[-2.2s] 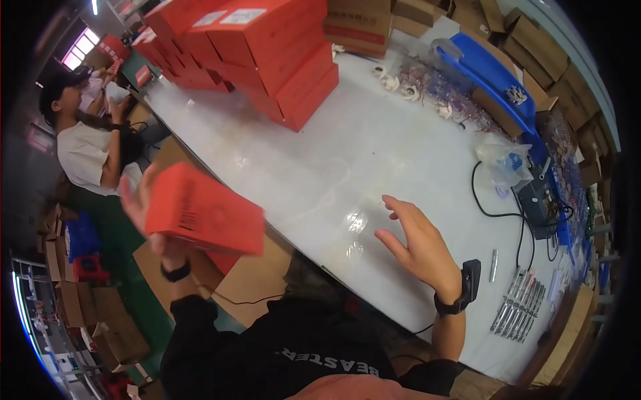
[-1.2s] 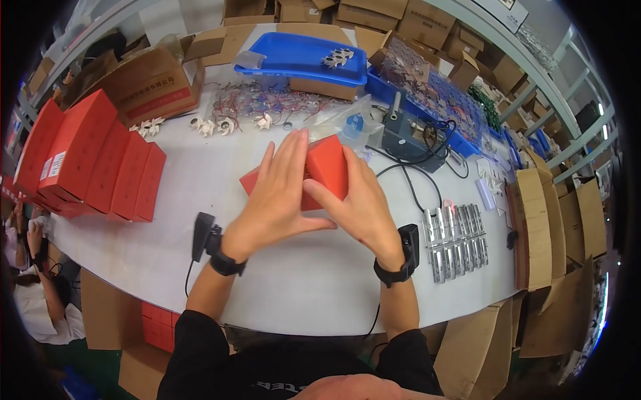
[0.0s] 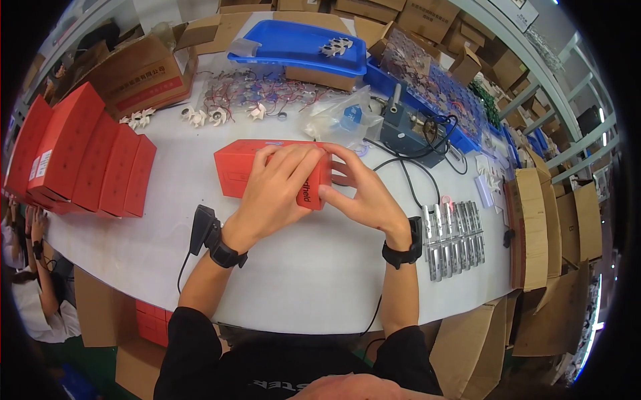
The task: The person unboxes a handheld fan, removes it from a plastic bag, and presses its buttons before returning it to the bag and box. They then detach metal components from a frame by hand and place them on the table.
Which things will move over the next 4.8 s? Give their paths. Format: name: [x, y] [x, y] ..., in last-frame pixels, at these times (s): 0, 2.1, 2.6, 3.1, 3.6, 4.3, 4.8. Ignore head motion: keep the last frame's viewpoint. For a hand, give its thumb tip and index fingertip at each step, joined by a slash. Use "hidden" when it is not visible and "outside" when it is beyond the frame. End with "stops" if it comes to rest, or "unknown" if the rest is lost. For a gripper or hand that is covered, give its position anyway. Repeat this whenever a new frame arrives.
red fan box: [270, 174] [245, 174] [253, 167] [296, 180] [278, 155] [232, 130] [208, 134]
left hand: [312, 197]/[318, 151] [264, 206]/[267, 135] [282, 195]/[282, 128] [253, 214]/[256, 155] [248, 164]/[246, 131] [178, 111]/[166, 106] [149, 113]/[132, 100]
right hand: [320, 192]/[324, 145] [294, 183]/[294, 153] [307, 176]/[308, 171] [331, 163]/[341, 147] [309, 175]/[319, 154] [274, 206]/[270, 186] [276, 207]/[277, 171]

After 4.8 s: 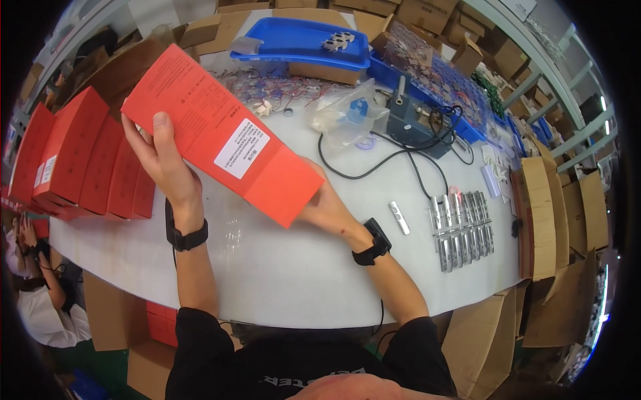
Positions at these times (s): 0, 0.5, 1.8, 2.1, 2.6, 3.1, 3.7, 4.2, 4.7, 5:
red fan box: [215, 132] [233, 133] [254, 134] [256, 129] [271, 143] stops
gray handheld fan: hidden [282, 197] [293, 192] [313, 188] [407, 204] [300, 178] [234, 214] [266, 263] [279, 268] [279, 271]
white plastic bag: hidden [282, 200] [292, 189] [317, 183] [409, 202] [302, 178] [213, 185] [251, 222] stops
clear plastic tray: hidden [275, 212] [318, 218] stops
left hand: [155, 113]/[137, 101] [177, 111]/[185, 106] [278, 165]/[285, 136] [279, 165]/[278, 131] [298, 215]/[309, 147] [229, 175]/[231, 118] [135, 139]/[162, 120] [236, 205]/[236, 178] [262, 247]/[262, 230] [264, 254]/[264, 231]
right hand: [286, 202]/[286, 167] [293, 190]/[300, 171] [298, 182]/[304, 177] [348, 158]/[340, 158] [450, 170]/[441, 156] [345, 193]/[388, 127] [252, 291]/[249, 225] [270, 282]/[276, 250] [299, 284]/[298, 256] [299, 291]/[301, 265]

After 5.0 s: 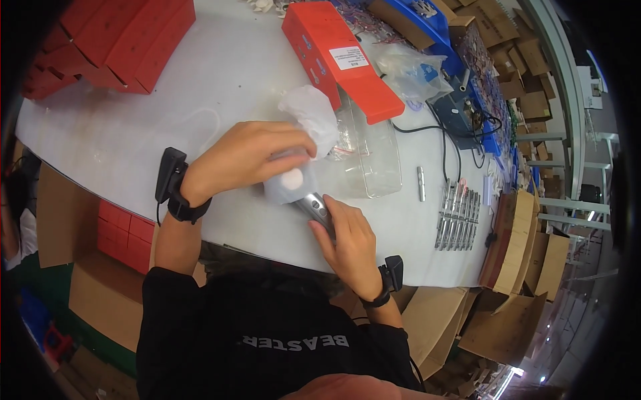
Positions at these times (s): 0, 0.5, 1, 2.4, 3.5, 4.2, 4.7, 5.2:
gray handheld fan: [306, 197] [311, 196] [316, 202] [316, 200] [319, 201] [319, 206] [315, 201] [320, 201]
white plastic bag: [306, 130] [308, 134] [311, 133] [317, 134] [315, 138] stops
left hand: [302, 172]/[308, 146] [294, 205]/[304, 168] [300, 203]/[308, 168] [302, 196]/[316, 165] [303, 206]/[313, 192] [308, 209]/[315, 195] [310, 206]/[315, 194] [313, 206]/[317, 195]
right hand: [313, 225]/[330, 197] [320, 210]/[324, 192] [325, 209]/[330, 204] [324, 212]/[335, 205] [327, 215]/[336, 211] [338, 228]/[349, 228] [337, 232]/[336, 227] [340, 233]/[341, 231]

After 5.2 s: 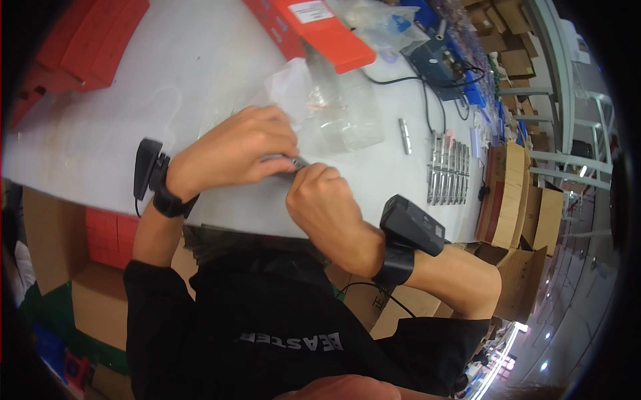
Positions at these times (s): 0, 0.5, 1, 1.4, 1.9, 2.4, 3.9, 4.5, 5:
gray handheld fan: [295, 164] [300, 171] [301, 171] [303, 175] [293, 167] [285, 166] [271, 162] [277, 169] [282, 163]
white plastic bag: [285, 98] [286, 98] [284, 96] [286, 100] [281, 88] [288, 97] [272, 98] [273, 104] [278, 94]
silver handle cover plate: [406, 136] [406, 136] [406, 136] [406, 136] [406, 136] [406, 136] [406, 136] [406, 136] [389, 137]
left hand: [289, 170]/[290, 157] [290, 173]/[292, 160] [293, 169]/[286, 161] [291, 174]/[291, 162] [281, 170]/[287, 152] [276, 176]/[288, 151] [254, 140]/[263, 137] [261, 150]/[273, 143] [272, 141]/[281, 134]
right hand: [323, 196]/[324, 193] [331, 189]/[335, 183] [324, 190]/[334, 185] [324, 195]/[333, 193] [324, 193]/[327, 181] [313, 192]/[320, 173] [414, 141]/[420, 132] [387, 143]/[396, 131] [384, 151]/[393, 137]

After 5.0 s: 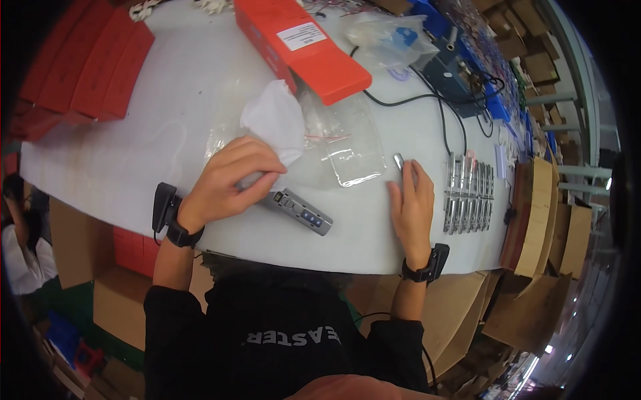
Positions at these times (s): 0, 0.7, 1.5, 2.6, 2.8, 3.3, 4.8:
gray handheld fan: [278, 198] [280, 198] [293, 205] [287, 208] [290, 208] [278, 202] [273, 192]
white plastic bag: [273, 127] [271, 125] [277, 127] [269, 130] [270, 129] [270, 127] [270, 192]
silver handle cover plate: [401, 165] [294, 208] [302, 213] [303, 214] [303, 214] [300, 213] hidden
left hand: [269, 175]/[276, 169] [275, 171]/[282, 165] [279, 211]/[287, 198] [276, 218]/[286, 200] [276, 218]/[287, 200] [271, 219]/[285, 185] [293, 273]/[292, 270]
right hand: [398, 179]/[407, 163] [309, 222]/[307, 209] [306, 223]/[309, 199] [306, 231]/[315, 210] [308, 230]/[316, 214] [308, 234]/[309, 221] [292, 249]/[310, 216]

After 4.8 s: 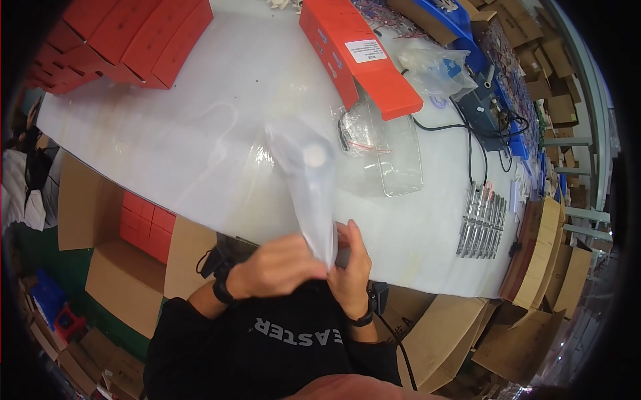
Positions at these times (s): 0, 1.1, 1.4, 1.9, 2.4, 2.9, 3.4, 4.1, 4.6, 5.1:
red fan box: [355, 55] [355, 55] [355, 55] [355, 55] [355, 55] [361, 42] [349, 36] [354, 44] stops
gray handheld fan: [314, 190] [466, 264] [413, 225] [466, 179] [459, 89] [439, 136] [391, 144] [376, 137] [396, 148] [425, 145]
white plastic bag: [311, 190] [469, 256] [421, 216] [469, 175] [462, 87] [439, 136] [392, 140] [376, 137] [396, 148] [425, 145]
clear plastic tray: [386, 154] [386, 154] [386, 154] [386, 154] [386, 154] [386, 154] [386, 154] [384, 159] [406, 156] [437, 148]
small clear bag with cable: [361, 134] [361, 134] [361, 134] [361, 134] [361, 134] [361, 134] [361, 134] [361, 134] [363, 134] [387, 126]
left hand: [323, 268]/[323, 265] [460, 274]/[506, 179] [340, 221]/[385, 215] [437, 217]/[455, 178] [425, 95]/[456, 56] [381, 105]/[407, 74] [380, 82]/[412, 59] [367, 93]/[395, 70] [340, 148]/[346, 128] [374, 134]/[373, 116]
right hand: [318, 247]/[345, 218] [419, 310]/[430, 272] [430, 293]/[430, 255] [519, 137]/[510, 127] [474, 101]/[465, 82] [472, 98]/[460, 80] [405, 102]/[403, 87] [359, 156]/[387, 130] [385, 154]/[402, 117] [434, 144]/[436, 109]

